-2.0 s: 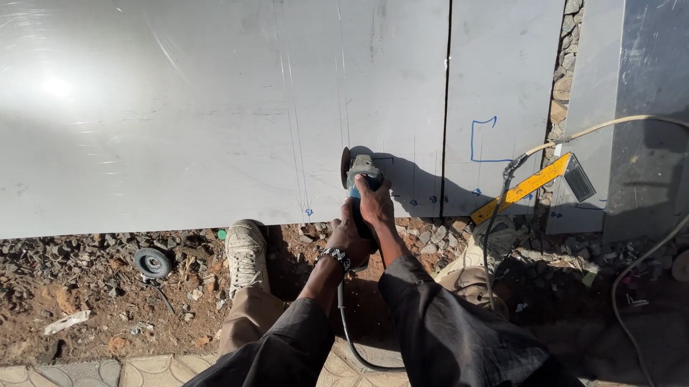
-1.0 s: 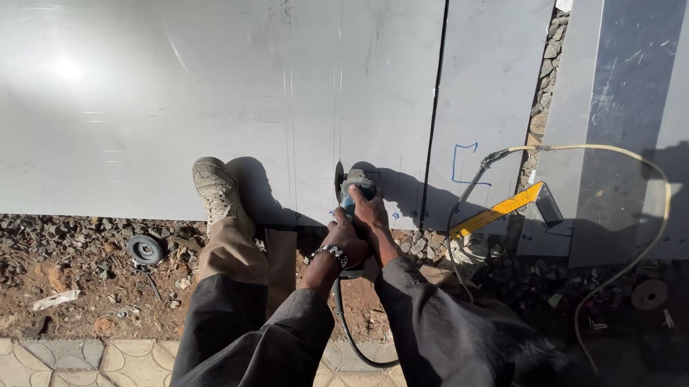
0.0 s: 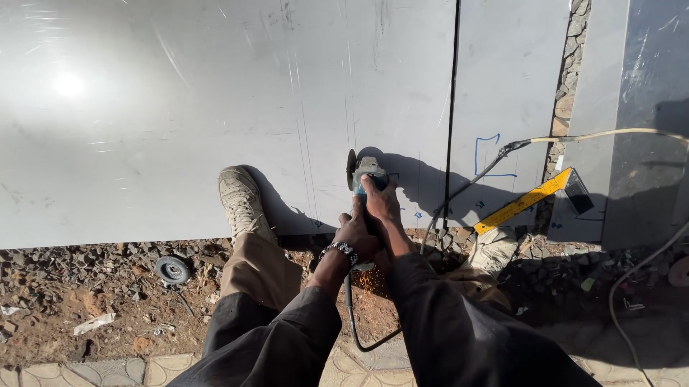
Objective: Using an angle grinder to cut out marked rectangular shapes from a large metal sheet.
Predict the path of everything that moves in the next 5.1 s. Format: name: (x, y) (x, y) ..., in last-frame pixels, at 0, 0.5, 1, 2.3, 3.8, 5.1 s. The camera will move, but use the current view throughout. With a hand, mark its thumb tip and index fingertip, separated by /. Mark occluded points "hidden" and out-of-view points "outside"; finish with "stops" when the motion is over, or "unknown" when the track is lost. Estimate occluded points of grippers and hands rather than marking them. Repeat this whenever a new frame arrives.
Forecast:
blue and grey corded angle grinder: (368, 186) (367, 180) (365, 180) (369, 172) (366, 156) (367, 156)
left hand: (379, 242)/(355, 198) (379, 237)/(354, 194) (380, 236)/(356, 189) (381, 234)/(357, 187) (378, 221)/(352, 170) (376, 216)/(353, 168)
right hand: (363, 174)/(387, 181) (363, 171)/(386, 176) (362, 168)/(387, 173) (365, 166)/(390, 170) (361, 148)/(386, 154) (360, 146)/(386, 153)

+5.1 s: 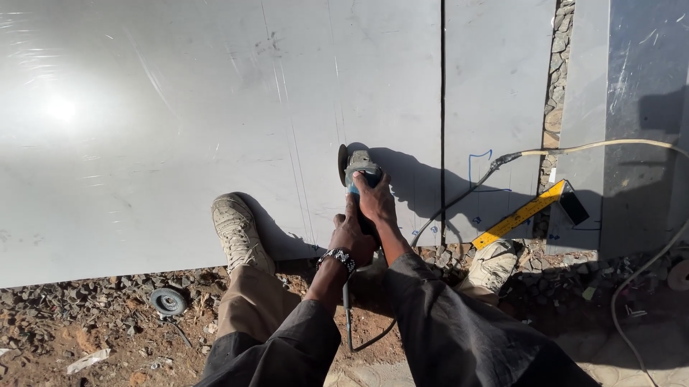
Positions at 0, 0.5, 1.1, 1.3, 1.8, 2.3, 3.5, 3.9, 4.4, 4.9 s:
blue and grey corded angle grinder: (361, 182) (359, 169) (350, 189) (342, 184) (364, 167) (365, 158) (364, 148) (363, 139) (365, 151) (363, 141)
left hand: (374, 244)/(347, 195) (373, 237)/(344, 184) (363, 255)/(334, 199) (346, 264)/(321, 197) (382, 230)/(350, 180) (389, 219)/(352, 173) (390, 203)/(354, 157) (386, 199)/(353, 152) (386, 209)/(355, 162) (387, 198)/(351, 154)
right hand: (354, 172)/(380, 176) (351, 160)/(380, 164) (345, 175)/(374, 187) (343, 175)/(367, 188) (359, 159)/(385, 168) (358, 150)/(382, 161) (358, 137)/(383, 147) (357, 133)/(383, 142) (359, 141)/(385, 151) (358, 132)/(382, 141)

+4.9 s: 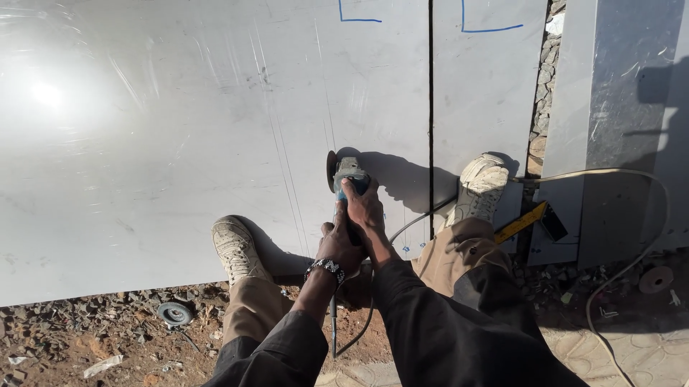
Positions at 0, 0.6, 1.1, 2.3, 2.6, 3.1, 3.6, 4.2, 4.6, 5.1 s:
blue and grey corded angle grinder: (349, 187) (347, 179) (347, 177) (348, 174) (347, 166) (346, 166) (346, 163) (343, 153) (348, 157) (342, 142)
left hand: (371, 248)/(338, 203) (367, 246)/(337, 197) (367, 246)/(336, 194) (368, 239)/(338, 189) (365, 235)/(335, 185) (367, 231)/(339, 180) (364, 228)/(334, 179) (363, 220)/(334, 169) (364, 219)/(336, 171) (361, 209)/(331, 158)
right hand: (344, 178)/(368, 180) (342, 172)/(367, 174) (340, 169)/(366, 171) (341, 165)/(368, 167) (338, 161)/(363, 160) (341, 158)/(367, 161) (341, 155)/(367, 158) (335, 146)/(364, 149) (340, 148)/(366, 153) (335, 135)/(363, 139)

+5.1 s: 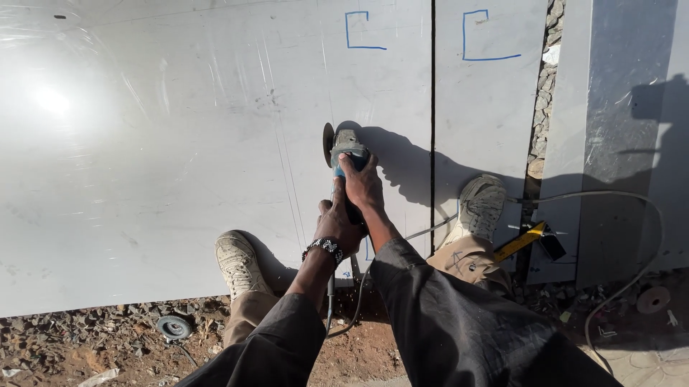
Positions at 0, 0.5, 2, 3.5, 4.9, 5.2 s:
blue and grey corded angle grinder: (348, 161) (348, 161) (346, 141) (345, 141) (348, 137) (345, 129)
left hand: (366, 228)/(337, 177) (366, 226)/(336, 175) (369, 208)/(336, 157) (374, 198)/(326, 157) (370, 193)/(330, 147) (369, 190)/(330, 145)
right hand: (341, 154)/(368, 157) (340, 154)/(368, 157) (337, 135)/(367, 140) (343, 133)/(368, 145) (343, 125)/(369, 136) (341, 121)/(368, 132)

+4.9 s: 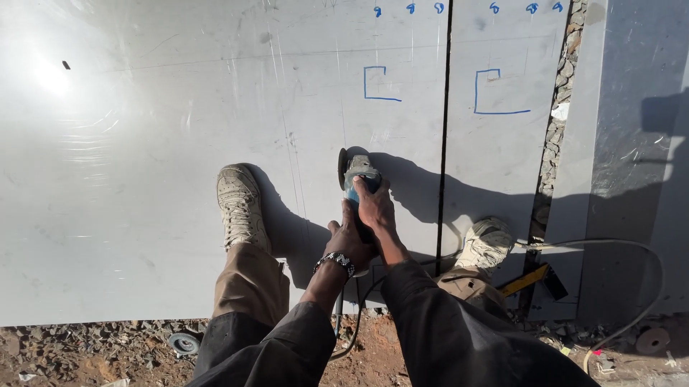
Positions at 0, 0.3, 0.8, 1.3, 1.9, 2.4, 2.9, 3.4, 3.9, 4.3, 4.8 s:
blue and grey corded angle grinder: (361, 186) (358, 179) (358, 174) (358, 166) (359, 171) (357, 165) (358, 158) (357, 149) (355, 148) (356, 147) (354, 135)
left hand: (380, 247)/(344, 197) (379, 244)/(344, 195) (378, 241)/(342, 190) (377, 232)/(340, 183) (380, 237)/(343, 185) (377, 233)/(341, 182) (376, 227)/(339, 174) (377, 221)/(337, 167) (376, 217)/(336, 165) (376, 217)/(337, 163) (373, 206)/(335, 154)
right hand: (356, 173)/(379, 179) (355, 171)/(379, 176) (354, 165)/(378, 170) (352, 156)/(378, 160) (355, 162)/(382, 168) (353, 156)/(378, 161) (352, 149)/(377, 154) (349, 140)/(377, 145) (349, 139)/(378, 144) (350, 139)/(378, 144) (348, 126)/(377, 131)

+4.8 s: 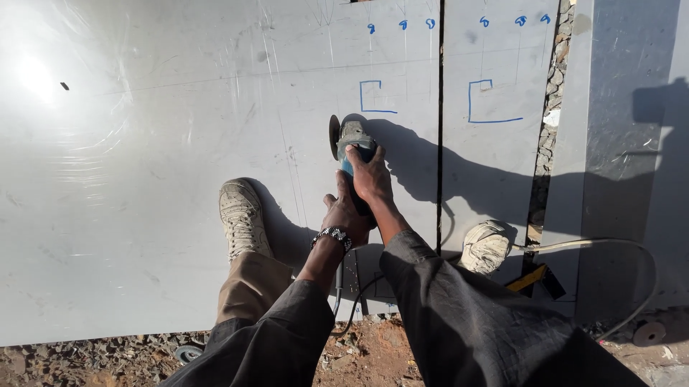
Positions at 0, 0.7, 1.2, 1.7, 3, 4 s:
blue and grey corded angle grinder: (354, 155) (356, 157) (353, 141) (353, 137) (342, 144) (360, 124)
left hand: (376, 224)/(336, 174) (378, 225)/(340, 172) (377, 210)/(336, 157) (376, 208)/(334, 155) (369, 212)/(320, 165) (386, 183)/(343, 136)
right hand: (349, 146)/(377, 149) (352, 149)/(377, 153) (346, 133)/(376, 138) (347, 130)/(377, 135) (344, 136)/(372, 149) (355, 119)/(378, 133)

